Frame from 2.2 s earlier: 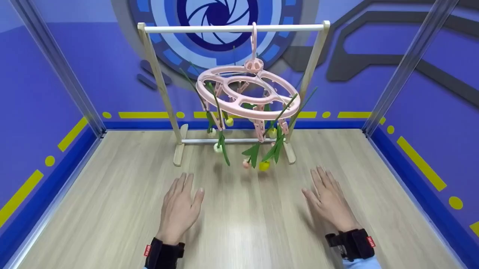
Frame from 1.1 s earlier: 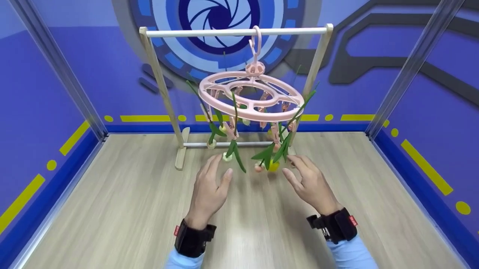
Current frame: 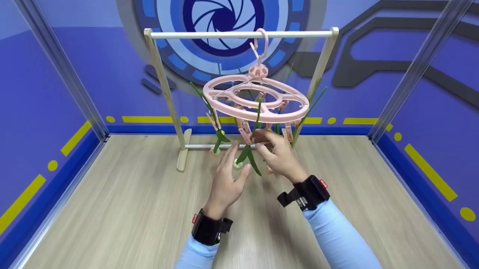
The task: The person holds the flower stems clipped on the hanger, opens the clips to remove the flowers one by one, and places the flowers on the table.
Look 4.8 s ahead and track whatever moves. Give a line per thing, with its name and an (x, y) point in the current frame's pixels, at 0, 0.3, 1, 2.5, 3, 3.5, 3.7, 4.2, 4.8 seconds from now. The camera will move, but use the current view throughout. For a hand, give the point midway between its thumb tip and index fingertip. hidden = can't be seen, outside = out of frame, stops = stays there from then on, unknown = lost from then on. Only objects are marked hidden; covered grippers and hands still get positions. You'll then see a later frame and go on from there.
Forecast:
white tulip with green stem: (248, 149) (246, 149) (237, 153) (226, 152) (229, 152) (228, 152) stops
left hand: (246, 156) (246, 157) (247, 159) (235, 156) (238, 158) stops
right hand: (257, 141) (257, 141) (250, 143) (243, 132) (246, 135) (247, 136) stops

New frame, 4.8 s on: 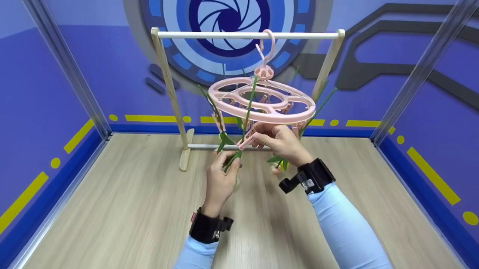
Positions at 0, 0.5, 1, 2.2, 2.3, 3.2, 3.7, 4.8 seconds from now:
white tulip with green stem: (238, 152) (239, 152) (239, 152) (236, 153) (236, 153) (225, 161) (217, 165) (199, 170)
left hand: (243, 159) (243, 159) (242, 159) (240, 160) (240, 160) (228, 167) (221, 171) (203, 175)
right hand: (254, 139) (255, 139) (256, 139) (260, 136) (261, 135) (266, 139) (272, 150) (268, 172)

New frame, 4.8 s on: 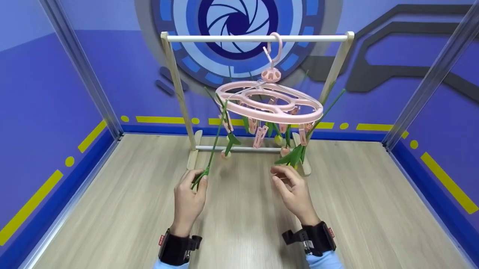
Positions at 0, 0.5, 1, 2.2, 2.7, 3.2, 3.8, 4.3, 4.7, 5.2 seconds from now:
white tulip with green stem: (206, 171) (192, 171) (180, 173) (171, 181) (165, 184) (160, 189) (157, 193) (155, 197) (155, 199) (158, 202)
left hand: (209, 177) (200, 175) (188, 175) (182, 182) (177, 185) (172, 190) (166, 196) (164, 201) (162, 201) (165, 204)
right hand: (274, 175) (270, 178) (266, 180) (253, 184) (243, 184) (232, 185) (221, 188) (216, 192) (214, 196) (215, 196)

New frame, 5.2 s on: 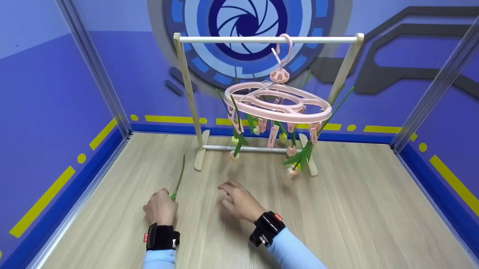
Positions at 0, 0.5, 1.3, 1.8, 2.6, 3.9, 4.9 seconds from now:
pale pink tulip with green stem: (240, 140) (240, 140) (240, 140) (240, 140) (240, 140) (243, 149) (244, 159)
left hand: (173, 202) (176, 205) (187, 193) (207, 185) (237, 154) (250, 146) (256, 160)
right hand: (223, 195) (227, 194) (243, 187) (253, 177) (254, 163) (259, 145) (257, 137)

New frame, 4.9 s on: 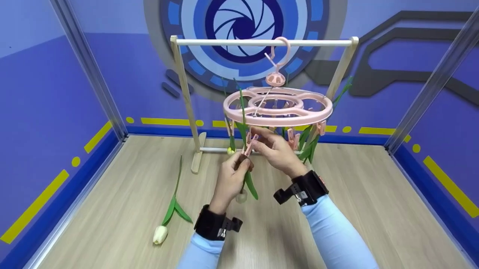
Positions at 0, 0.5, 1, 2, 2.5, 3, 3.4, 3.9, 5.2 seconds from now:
pale pink tulip with green stem: (245, 161) (243, 164) (239, 165) stops
left hand: (253, 162) (252, 164) (245, 168) stops

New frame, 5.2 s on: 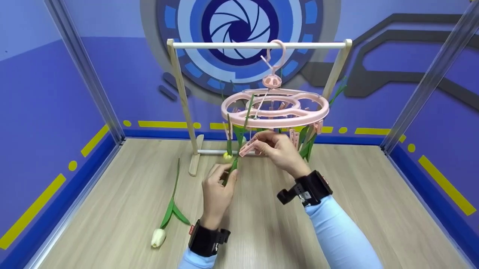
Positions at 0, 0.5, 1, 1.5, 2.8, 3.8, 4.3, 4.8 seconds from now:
pale pink tulip with green stem: (234, 164) (232, 165) (227, 167) (222, 171) (201, 169) (187, 168) (186, 172) (187, 178)
left hand: (239, 171) (238, 171) (232, 173) (226, 178) (206, 174) (191, 175) (191, 178) (190, 183)
right hand: (255, 146) (254, 146) (255, 144) (256, 143) (261, 161) (260, 183) (260, 191) (259, 195)

